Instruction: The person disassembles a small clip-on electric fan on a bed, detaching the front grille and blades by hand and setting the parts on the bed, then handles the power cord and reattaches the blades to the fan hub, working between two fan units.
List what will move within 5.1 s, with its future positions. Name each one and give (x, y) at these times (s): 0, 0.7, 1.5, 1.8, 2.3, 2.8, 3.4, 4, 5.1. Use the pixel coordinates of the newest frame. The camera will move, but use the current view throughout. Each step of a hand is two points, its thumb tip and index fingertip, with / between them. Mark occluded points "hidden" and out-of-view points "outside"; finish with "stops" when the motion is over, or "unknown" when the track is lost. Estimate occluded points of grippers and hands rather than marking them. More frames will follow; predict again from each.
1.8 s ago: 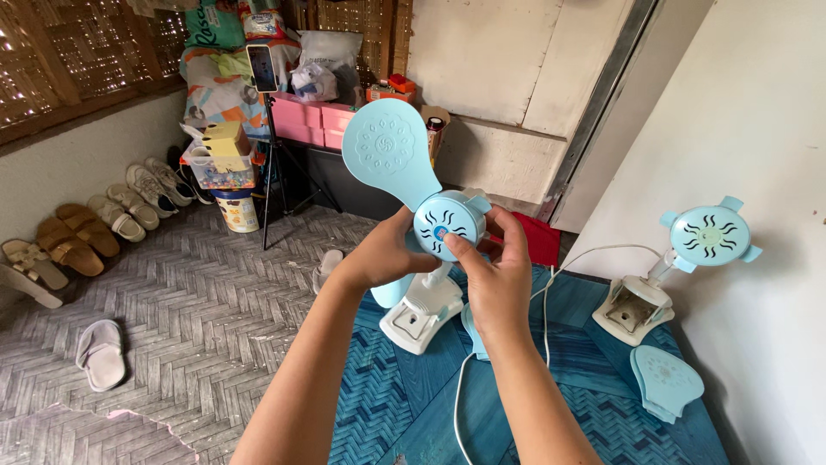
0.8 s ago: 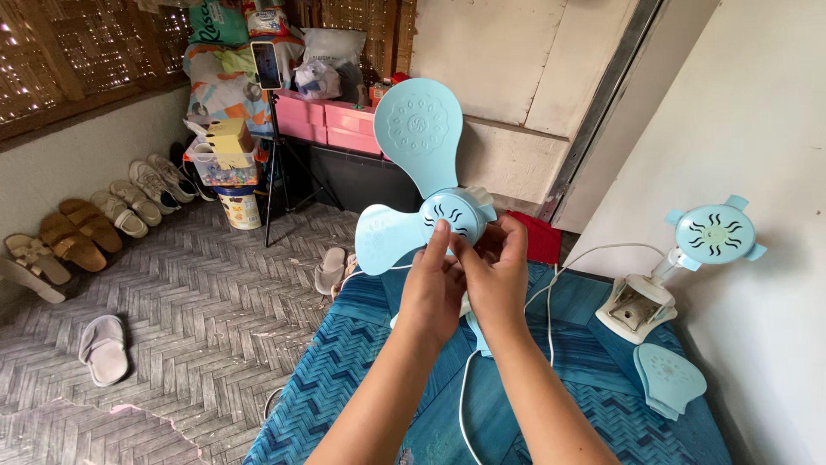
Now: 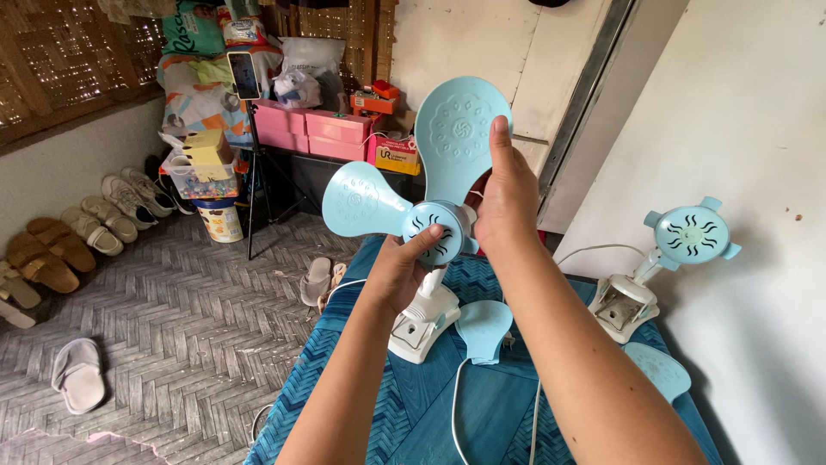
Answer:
clip-on fan with blue center sticker: (434, 238) (438, 244) (462, 220) (432, 274) (443, 213) (433, 242) (427, 248) (435, 248) (425, 245)
light blue fan blade: (461, 132) (462, 137) (480, 111) (684, 42) (530, 251) (485, 323) stops
light blue fan blade: (361, 203) (345, 218) (354, 190) (308, 249) (336, 172) (353, 182) (339, 205) (352, 192) (447, 134)
left hand: (439, 225)/(436, 209) (460, 235)/(450, 224) (490, 202)/(464, 216) (467, 239)/(449, 243) (465, 204)/(446, 204) (449, 236)/(446, 215) (439, 242)/(428, 230) (438, 254)/(437, 239) (434, 229)/(425, 212)
right hand: (504, 118)/(479, 131) (510, 87)/(474, 123) (522, 71)/(493, 119) outside/(711, 23) (555, 219)/(552, 230) (506, 291)/(516, 295) (452, 167)/(451, 174) (392, 205)/(405, 203) (477, 123)/(461, 141)

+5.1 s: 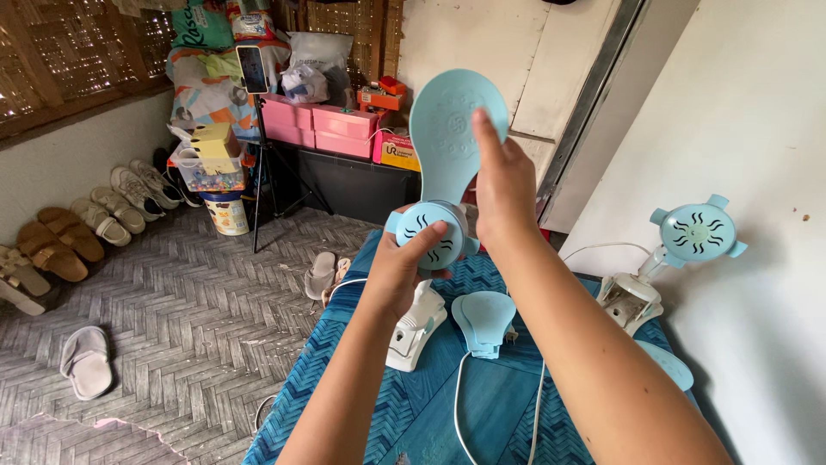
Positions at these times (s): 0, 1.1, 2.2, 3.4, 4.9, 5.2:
clip-on fan with blue center sticker: (430, 240) (478, 218) (433, 182) (439, 183) (440, 186) (432, 178)
light blue fan blade: (454, 129) (507, 124) (560, 232) (483, 325) stops
left hand: (440, 224)/(430, 207) (509, 200)/(468, 213) (451, 169)/(425, 166) (432, 185)/(417, 171) (403, 261)/(410, 265) (398, 252)/(405, 258)
right hand: (484, 119)/(467, 137) (551, 77)/(522, 117) (585, 195)/(584, 217) (518, 305)/(518, 308) (511, 316)/(509, 324) (511, 316)/(510, 323)

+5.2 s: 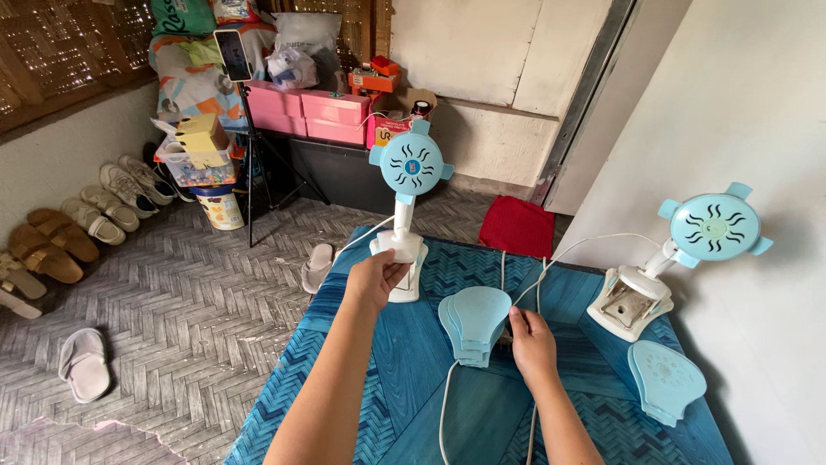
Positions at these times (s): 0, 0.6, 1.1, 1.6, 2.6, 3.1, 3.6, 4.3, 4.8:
clip-on fan with pale green center: (712, 230) (712, 230) (712, 230) (712, 230) (712, 230) (712, 230) (680, 230) (628, 273) (624, 305)
light blue fan blade: (457, 322) (457, 322) (449, 338) (368, 329) (352, 333) stops
light blue fan blade: (479, 318) (475, 313) (449, 307) (373, 304) (362, 315) stops
stack of light blue fan blades: (462, 336) (462, 336) (449, 343) (364, 337) (339, 345) stops
white power cord with plug: (506, 337) (506, 337) (506, 337) (503, 331) (519, 402) stops
left hand: (392, 246)/(399, 251) (435, 302)/(434, 303) (447, 305)/(430, 288) (370, 285)/(357, 276) (417, 284)/(408, 268) (515, 287)/(507, 269) (510, 294)/(504, 282) (510, 290)/(502, 279) (524, 273)/(521, 263)
right hand: (512, 308)/(511, 314) (493, 309)/(503, 309) (470, 314)/(484, 306) (501, 311)/(500, 307) (623, 315)/(617, 309) (638, 270)/(666, 251) (617, 242)/(628, 245) (566, 285)/(572, 264) (531, 286)/(543, 249)

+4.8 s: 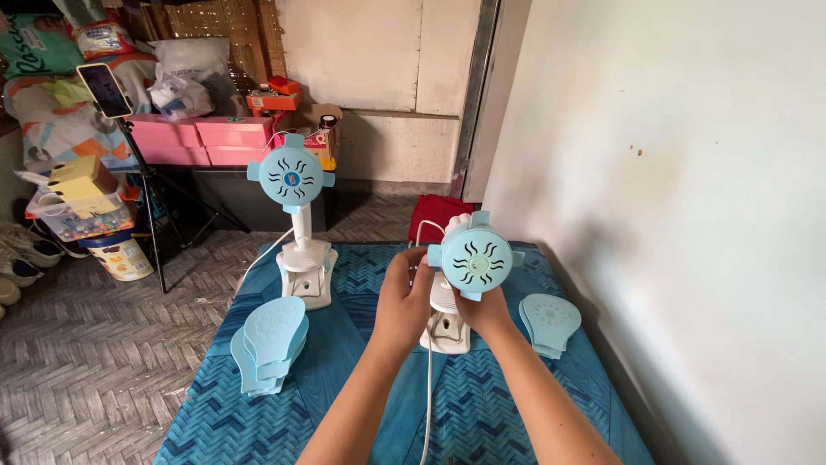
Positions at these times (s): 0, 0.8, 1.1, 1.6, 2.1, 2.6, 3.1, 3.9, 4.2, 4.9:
clip-on fan with pale green center: (476, 262) (497, 240) (501, 244) (508, 247) (505, 256) (493, 269) (495, 268) (493, 270) (499, 262) (492, 260)
dusty light blue fan blade: (551, 320) (551, 320) (545, 322) (542, 324) (607, 223) (615, 205) (600, 209) (598, 205) (594, 202) (585, 188)
left hand: (432, 260)/(430, 251) (465, 278)/(448, 251) (466, 273)/(446, 250) (487, 274)/(459, 231) (483, 289)/(469, 236) (481, 317)/(471, 253) (483, 320)/(475, 256) (480, 325)/(476, 261) (497, 316)/(479, 262) (497, 306)/(471, 271)
right hand: (447, 271)/(451, 236) (555, 300)/(578, 288) (534, 332)/(574, 308) (546, 321)/(565, 306) (607, 239)/(600, 238) (579, 238)/(597, 215) (563, 245)/(600, 216) (569, 251)/(598, 221) (560, 254)/(603, 215) (541, 257)/(594, 223)

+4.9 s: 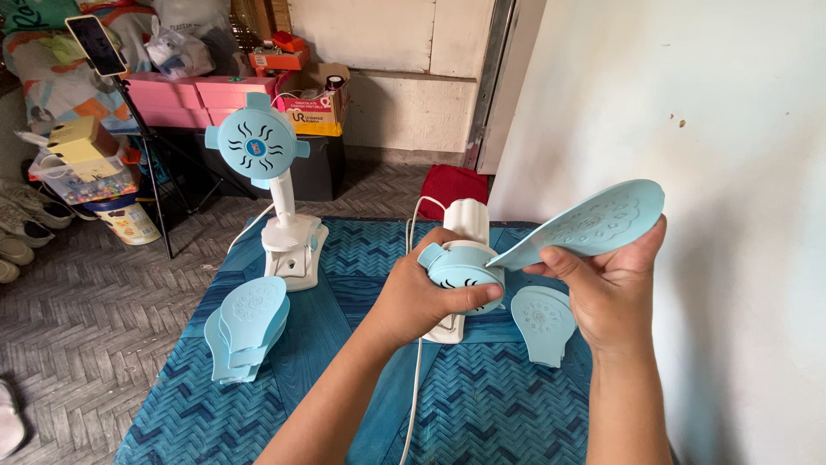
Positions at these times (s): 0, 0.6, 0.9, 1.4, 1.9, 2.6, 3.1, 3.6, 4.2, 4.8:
dusty light blue fan blade: (589, 223) (582, 226) (579, 222) (577, 227) (579, 224) (573, 218) (572, 213) (463, 177) (361, 218) (359, 226)
dusty light blue fan blade: (543, 322) (543, 322) (543, 322) (543, 322) (543, 322) (538, 318) (541, 318) (551, 316) (554, 312) (632, 225)
left hand: (497, 296)/(473, 255) (499, 300)/(475, 258) (505, 301)/(477, 253) (504, 303)/(476, 258) (505, 301)/(478, 254) (494, 298)/(429, 222) (500, 311)/(488, 235) (498, 290)/(461, 236) (458, 268)/(454, 251) (484, 292)/(456, 242)
right hand: (552, 243)/(616, 207) (656, 228)/(591, 205) (696, 199)/(609, 218) (681, 208)/(600, 222) (678, 215)/(611, 206) (525, 328)/(557, 296) (532, 325)/(567, 292) (551, 317)/(590, 291) (578, 295)/(582, 291) (623, 230)/(634, 212)

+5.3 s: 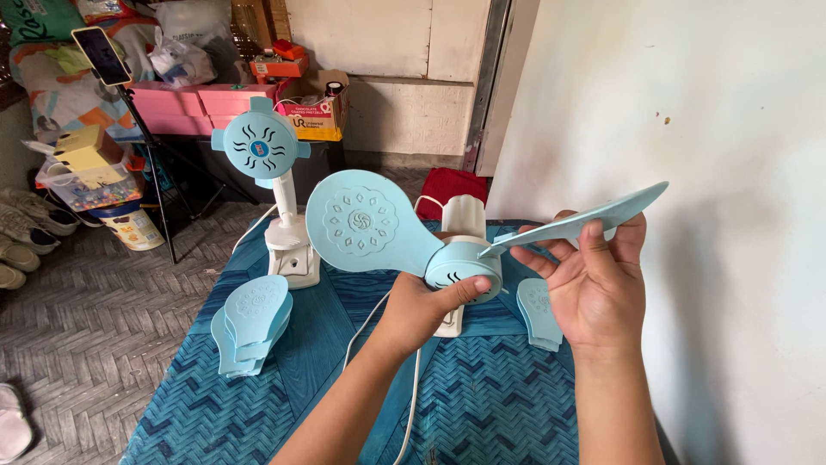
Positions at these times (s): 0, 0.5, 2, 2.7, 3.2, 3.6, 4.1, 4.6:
dusty light blue fan blade: (365, 223) (368, 221) (369, 216) (372, 215) (367, 217) (372, 212) (427, 182) (555, 201)
dusty light blue fan blade: (583, 221) (591, 218) (579, 218) (566, 215) (561, 215) (566, 216) (572, 267) (538, 304)
dusty light blue fan blade: (537, 310) (537, 310) (537, 310) (537, 310) (537, 310) (543, 307) (549, 304) (570, 268)
left hand: (490, 286)/(466, 247) (493, 288)/(470, 251) (494, 282)/(477, 255) (494, 287)/(478, 256) (486, 292)/(464, 250) (467, 296)/(448, 255) (457, 295)/(436, 253) (460, 288)/(438, 251)
right hand: (594, 225)/(602, 208) (606, 224)/(621, 203) (546, 238)/(562, 218) (553, 234)/(562, 211) (599, 227)/(576, 224) (534, 312)/(577, 303) (556, 296)/(578, 288) (586, 270)/(593, 272)

